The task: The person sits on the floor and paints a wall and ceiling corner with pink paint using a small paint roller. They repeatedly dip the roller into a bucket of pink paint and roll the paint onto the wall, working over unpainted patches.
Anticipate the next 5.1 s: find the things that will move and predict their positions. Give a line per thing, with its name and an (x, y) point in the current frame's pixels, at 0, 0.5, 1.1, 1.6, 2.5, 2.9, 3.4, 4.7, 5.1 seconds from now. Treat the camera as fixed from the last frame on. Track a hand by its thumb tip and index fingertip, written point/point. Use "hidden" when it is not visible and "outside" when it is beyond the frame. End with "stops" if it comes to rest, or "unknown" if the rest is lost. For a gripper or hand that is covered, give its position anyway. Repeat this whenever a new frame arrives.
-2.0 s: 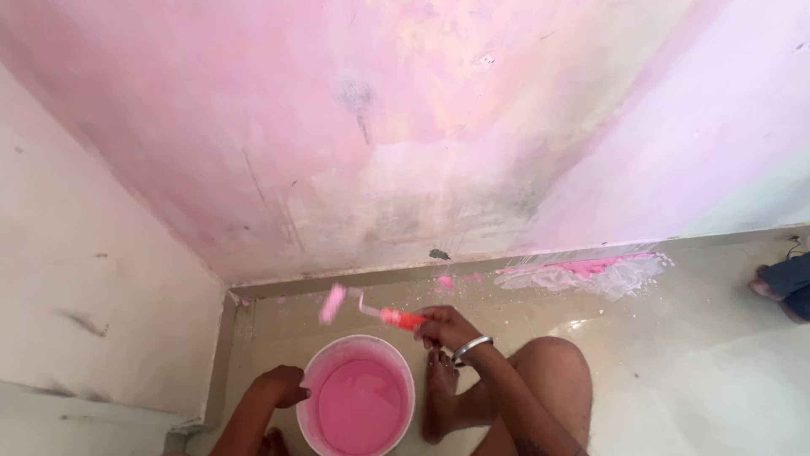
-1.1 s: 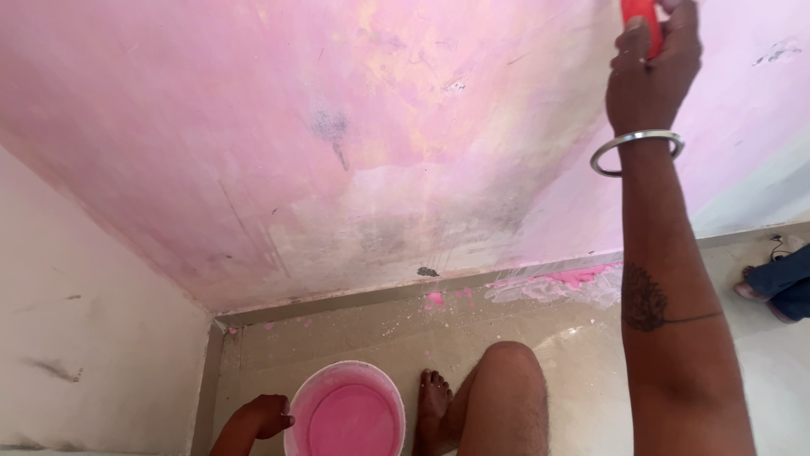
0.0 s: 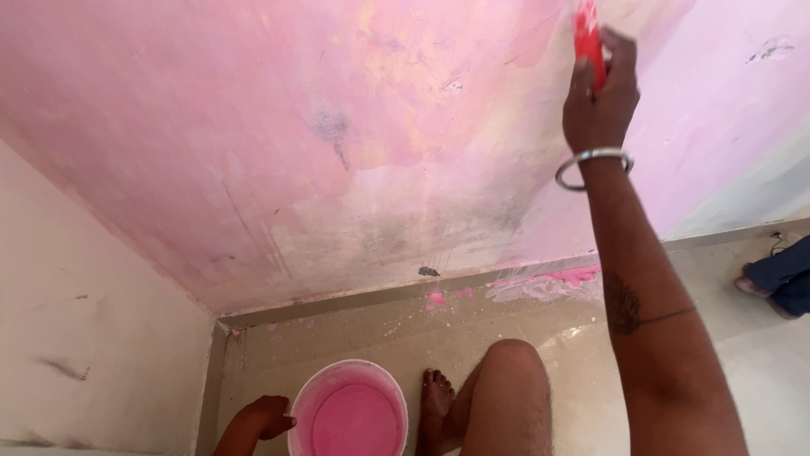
small paint roller with red handle: (587, 28) (576, 31) (514, 134) (589, 36) (525, 158) (593, 68) (595, 71) (632, 84) (547, 192)
left hand: (299, 421)/(289, 410) (293, 426)/(283, 413) (294, 426)/(283, 414) (287, 420)/(278, 409) (289, 432)/(279, 421) (288, 432)/(278, 419) (284, 426)/(275, 414) (279, 449)/(267, 434) outside/(268, 448)
right hand: (590, 63)/(602, 30) (575, 68)/(591, 36) (513, 174)/(526, 153) (584, 40)/(612, 15) (523, 196)/(536, 178) (585, 102)/(604, 79) (591, 105)/(603, 80) (622, 111)/(638, 92) (542, 225)/(556, 210)

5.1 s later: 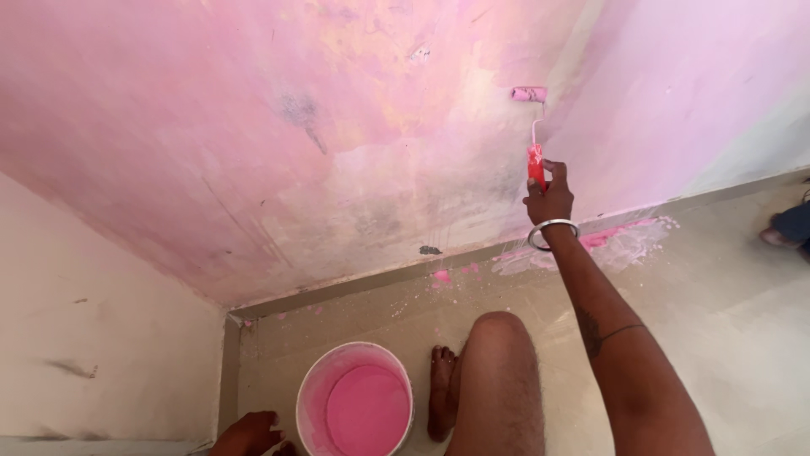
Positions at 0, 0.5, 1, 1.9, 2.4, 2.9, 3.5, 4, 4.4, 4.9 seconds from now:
small paint roller with red handle: (534, 142) (609, 29) (594, 60) (550, 136) (606, 36) (529, 160) (520, 165) (516, 142) (513, 113) (474, 116)
left hand: (290, 433)/(280, 421) (292, 427)/(282, 414) (280, 420)/(272, 408) (282, 421)/(274, 408) (284, 413)/(276, 403) (277, 422)/(269, 410) (282, 421)/(274, 408) stops
right hand: (531, 178)/(545, 160) (604, 61)/(618, 35) (593, 103)/(602, 78) (553, 170)/(564, 150) (603, 62)/(618, 38) (532, 195)/(541, 177) (521, 195)/(531, 175) (517, 179)/(528, 158) (511, 157)/(524, 134) (473, 159)/(486, 137)

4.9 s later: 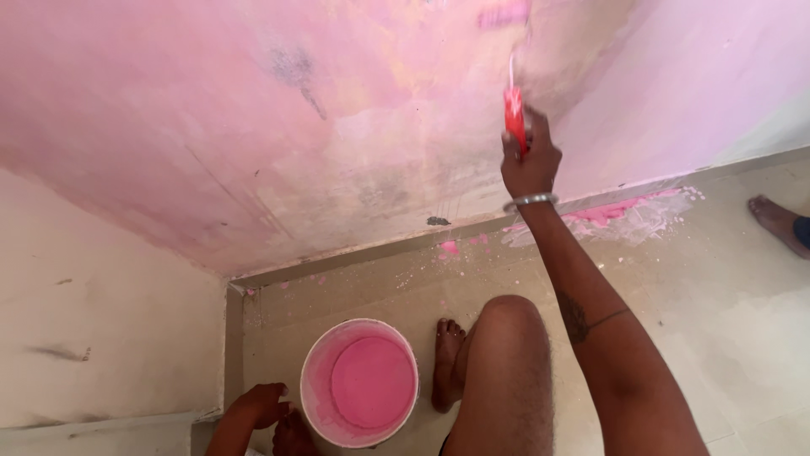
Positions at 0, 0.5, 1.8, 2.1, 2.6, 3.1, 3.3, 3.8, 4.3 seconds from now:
small paint roller with red handle: (513, 84) (480, 120) (486, 137) (482, 139) (489, 136) (511, 130) (482, 141) (522, 129) (522, 117)
left hand: (296, 406)/(288, 389) (291, 406)/(284, 390) (300, 383)/(291, 373) (299, 384)/(291, 370) (296, 388)/(288, 374) (299, 391)/(294, 377) (303, 387)/(295, 374) (300, 385)/(292, 375) (305, 380)/(293, 373)
right hand: (507, 135)/(524, 109) (470, 164)/(485, 142) (476, 169)/(495, 150) (469, 170)/(488, 151) (466, 169)/(470, 156) (489, 155)/(505, 139) (462, 172)/(474, 155) (501, 149)/(512, 140) (501, 141)/(514, 128)

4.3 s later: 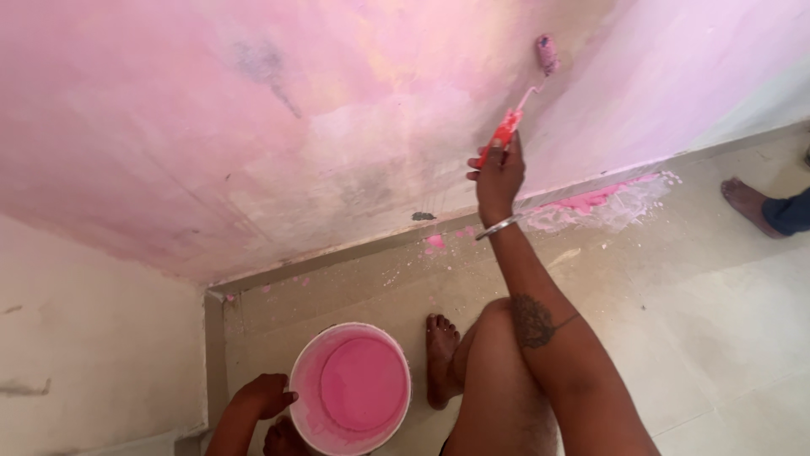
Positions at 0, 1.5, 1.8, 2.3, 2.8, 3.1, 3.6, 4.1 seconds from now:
small paint roller with red handle: (516, 110) (330, 381) (334, 357) (321, 388) (352, 374) (345, 362) (335, 347) (353, 386)
white bucket of pink paint: (351, 389) (326, 390) (322, 385) (317, 378) (313, 375) (314, 374) (309, 375) (307, 381)
left hand: (299, 394)/(286, 386) (260, 393)/(255, 392) (249, 397)/(248, 393) (236, 396)/(239, 389) (242, 381)/(246, 377) (242, 383)/(246, 376) (236, 381)/(241, 375) (235, 382)/(241, 376)
right hand: (496, 137)/(507, 122) (358, 381)/(342, 374) (338, 364)/(350, 353) (320, 396)/(326, 384) (359, 372)/(356, 366) (347, 360)/(350, 355) (344, 348)/(346, 340) (349, 392)/(360, 378)

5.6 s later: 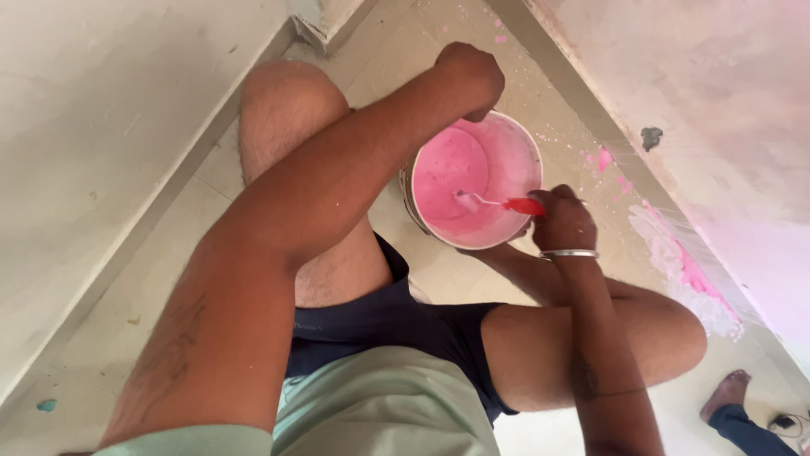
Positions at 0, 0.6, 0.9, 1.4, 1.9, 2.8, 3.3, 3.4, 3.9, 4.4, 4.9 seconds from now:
small paint roller with red handle: (502, 205) (528, 229) (533, 230) (535, 220) (540, 229) (544, 220) (554, 219) (549, 215) (557, 216) (559, 219) (549, 218)
white bucket of pink paint: (475, 180) (479, 188) (480, 189) stops
left hand: (461, 104)/(465, 101) (448, 126)/(449, 117) (455, 137)/(448, 122) (457, 138)/(448, 125) (458, 141)/(453, 127) (454, 139)/(449, 129) (460, 145)/(453, 130) (459, 145)/(451, 131) (456, 146)/(451, 133) (459, 147)/(453, 133) (452, 142)/(450, 133)
right hand: (538, 217)/(529, 199) (565, 241)/(557, 220) (572, 245)/(563, 223) (571, 241)/(568, 216) (575, 243)/(568, 220) (578, 240)/(575, 216) (588, 239)/(584, 217) (583, 237)/(583, 213) (592, 237)/(591, 214) (586, 241)/(591, 218) (578, 241)/(581, 219)

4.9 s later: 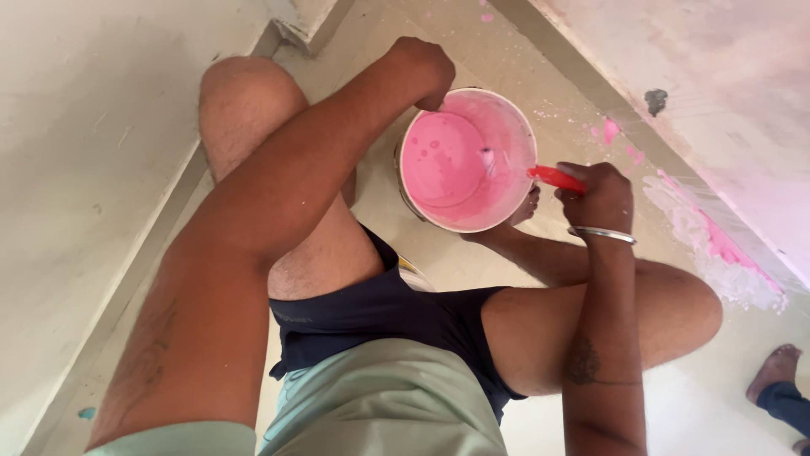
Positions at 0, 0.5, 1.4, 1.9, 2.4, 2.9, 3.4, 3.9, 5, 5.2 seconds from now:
small paint roller with red handle: (528, 171) (531, 182) (518, 179) (621, 84) outside outside outside (791, 54) outside (781, 51)
left hand: (420, 103)/(418, 95) (429, 108)/(426, 95) (420, 109)/(414, 89) (423, 109)/(421, 84) (427, 104)/(425, 82) (442, 103)/(440, 81) (449, 110)/(446, 88) stops
right hand: (561, 192)/(562, 168) (559, 198)/(557, 175) (533, 193)/(531, 175) (631, 153)/(625, 127) outside (797, 101)/(799, 92) (773, 98)/(791, 87) (715, 92)/(725, 88) (738, 87)/(765, 76) (705, 91)/(725, 80)

